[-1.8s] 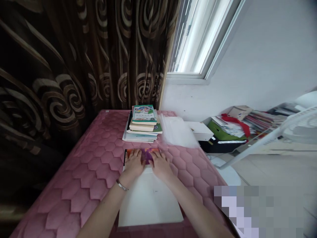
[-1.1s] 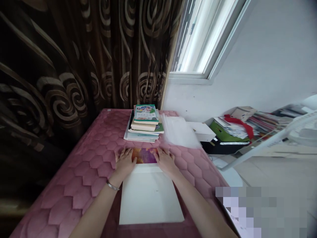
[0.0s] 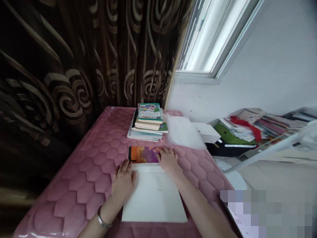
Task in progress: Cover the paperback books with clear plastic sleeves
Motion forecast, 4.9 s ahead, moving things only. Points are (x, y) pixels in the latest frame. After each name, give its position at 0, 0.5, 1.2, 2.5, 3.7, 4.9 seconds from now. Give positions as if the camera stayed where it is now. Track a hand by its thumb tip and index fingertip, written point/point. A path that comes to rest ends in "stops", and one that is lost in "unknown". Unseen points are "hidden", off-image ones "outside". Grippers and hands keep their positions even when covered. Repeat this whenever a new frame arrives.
right hand: (157, 154)/(157, 150) (136, 158)/(128, 154) unknown

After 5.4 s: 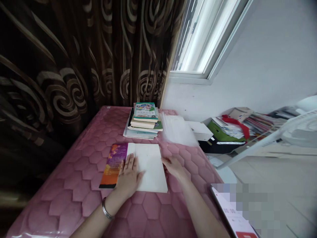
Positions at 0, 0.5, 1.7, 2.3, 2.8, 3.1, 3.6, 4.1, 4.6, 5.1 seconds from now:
orange and purple paperback book: (136, 167) (135, 167) (117, 163) (114, 165) (114, 164) (119, 163) (151, 154) (149, 152) (147, 159) (146, 165)
clear plastic book sleeve: (139, 167) (138, 167) (123, 155) (114, 163) (114, 163) (122, 160) (152, 154) (150, 152) (148, 159) (148, 165)
left hand: (141, 171)/(137, 158) (141, 172)/(136, 158) (105, 145)/(120, 151) (107, 161)/(105, 160) unknown
right hand: (161, 158)/(161, 162) (159, 161)/(159, 166) (129, 174)/(125, 167) (127, 177)/(121, 176) (126, 174)/(124, 168) (130, 165)/(126, 157) (157, 151)/(155, 148) (159, 153)/(157, 146) (157, 153)/(154, 154) (156, 157)/(154, 157)

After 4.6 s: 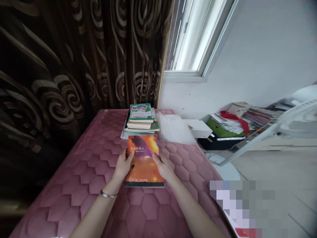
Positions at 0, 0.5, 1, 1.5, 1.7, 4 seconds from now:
orange and purple paperback book: (144, 161) (144, 167) (145, 170) (142, 171) (143, 171) (136, 158)
clear plastic book sleeve: (145, 161) (146, 166) (146, 169) (144, 169) (145, 170) (138, 152)
left hand: (134, 151)/(134, 151) (135, 162)/(131, 156) (138, 199)/(135, 169) (150, 170)/(149, 158) (144, 163)/(141, 152) (120, 143)/(128, 149)
right hand: (153, 154)/(151, 155) (153, 158)/(152, 158) (154, 160)/(155, 163) (151, 162)/(150, 164) (151, 163)/(150, 164) (150, 170)/(140, 162)

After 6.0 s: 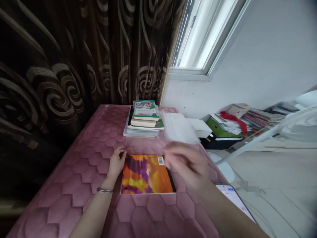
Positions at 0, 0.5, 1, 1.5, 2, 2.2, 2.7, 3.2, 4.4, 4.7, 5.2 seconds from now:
orange and purple paperback book: (147, 174) (147, 174) (147, 174) (147, 174) (148, 175) (147, 175) (148, 175) (150, 175) (149, 172) (149, 169) (152, 187)
clear plastic book sleeve: (146, 160) (146, 160) (146, 160) (146, 160) (147, 161) (146, 161) (147, 161) (147, 148) (147, 141) (147, 137) (151, 148)
left hand: (125, 152)/(125, 151) (125, 153)/(126, 151) (125, 152)/(125, 150) (124, 152)/(124, 150) (137, 195)/(144, 184) (133, 192)/(141, 184) (134, 186)/(137, 186) (151, 202)/(153, 189) (149, 195)/(163, 187) (148, 188)/(156, 179) (154, 221)/(159, 205)
right hand: (168, 161)/(158, 154) (184, 209)/(172, 201) (160, 193)/(153, 186) (162, 192)/(155, 187) (162, 193)/(155, 186) (162, 192)/(156, 188) (162, 191)/(156, 186) (164, 163)/(162, 164) (165, 152)/(161, 147) (165, 148)/(161, 144) (166, 152)/(162, 149)

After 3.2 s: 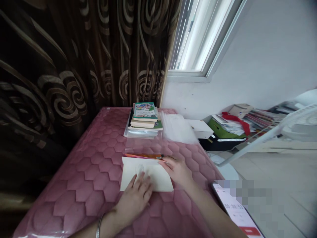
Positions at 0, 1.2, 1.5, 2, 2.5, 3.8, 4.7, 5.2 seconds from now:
orange and purple paperback book: (147, 172) (146, 169) (146, 166) (149, 183) (149, 187) (148, 189) (147, 186) (147, 185)
clear plastic book sleeve: (144, 147) (144, 141) (144, 137) (149, 148) (147, 148) (149, 155) (144, 149) (143, 149)
left hand: (149, 198)/(151, 186) (148, 192)/(160, 184) (146, 186)/(154, 177) (151, 215)/(157, 201) (157, 225)/(159, 213) (132, 153)/(131, 152) (134, 156)/(133, 147) (135, 158)/(133, 146)
right hand: (161, 161)/(159, 162) (162, 150)/(158, 146) (162, 147)/(158, 143) (163, 151)/(159, 149) (148, 163)/(147, 155) (137, 186)/(136, 168) (135, 181)/(135, 162) (136, 178)/(135, 161)

